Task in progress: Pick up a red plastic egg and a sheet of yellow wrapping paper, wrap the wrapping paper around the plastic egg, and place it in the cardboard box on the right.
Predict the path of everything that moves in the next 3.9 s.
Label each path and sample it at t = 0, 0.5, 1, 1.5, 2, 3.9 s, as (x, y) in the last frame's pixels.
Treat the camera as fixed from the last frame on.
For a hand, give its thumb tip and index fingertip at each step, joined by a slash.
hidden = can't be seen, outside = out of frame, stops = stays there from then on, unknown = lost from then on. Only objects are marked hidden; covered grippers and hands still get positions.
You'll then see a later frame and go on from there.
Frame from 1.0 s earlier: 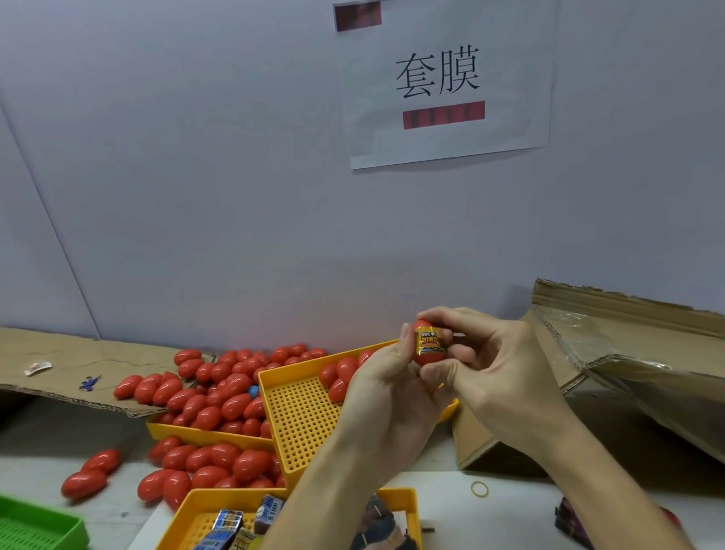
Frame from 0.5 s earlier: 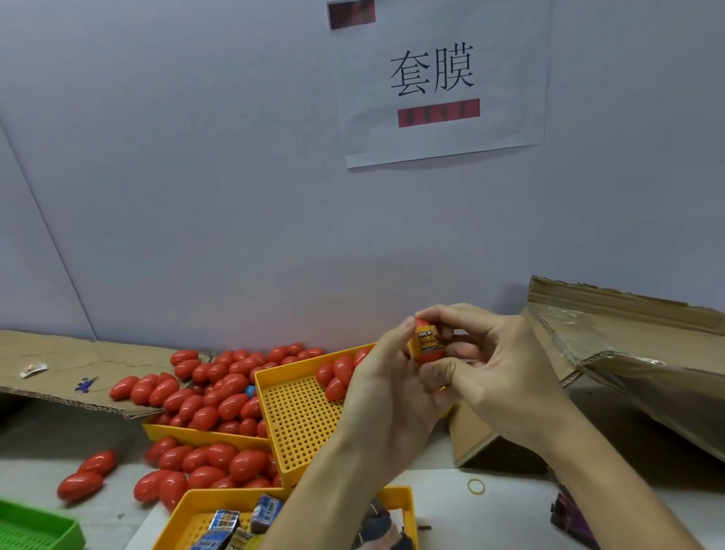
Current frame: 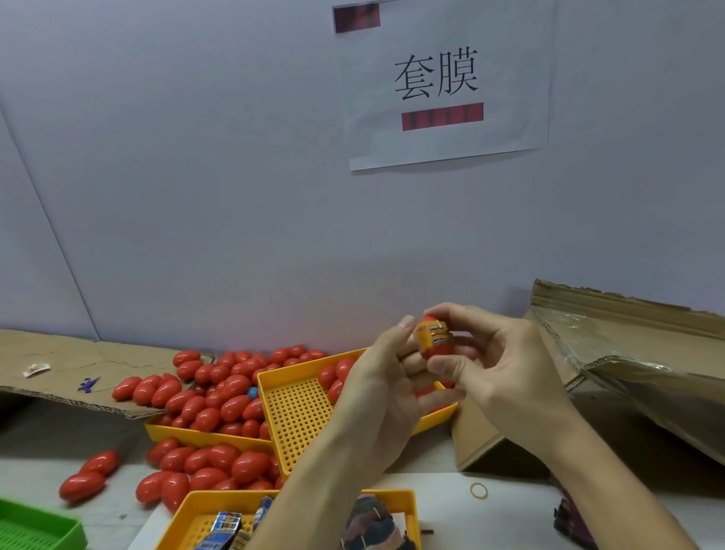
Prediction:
red plastic egg with yellow wrapper: (434, 338) (426, 344) (442, 331) (436, 337) (433, 341) outside
left hand: (421, 323)/(454, 328) (444, 341)/(424, 338) (426, 330)/(428, 330) (427, 329)/(428, 329) (421, 332)/(452, 333) (522, 312)/(536, 335)
right hand: (423, 363)/(420, 320) (429, 359)/(419, 318) (444, 352)/(435, 306) (428, 357)/(421, 312) (415, 368)/(416, 313) (358, 395)/(347, 407)

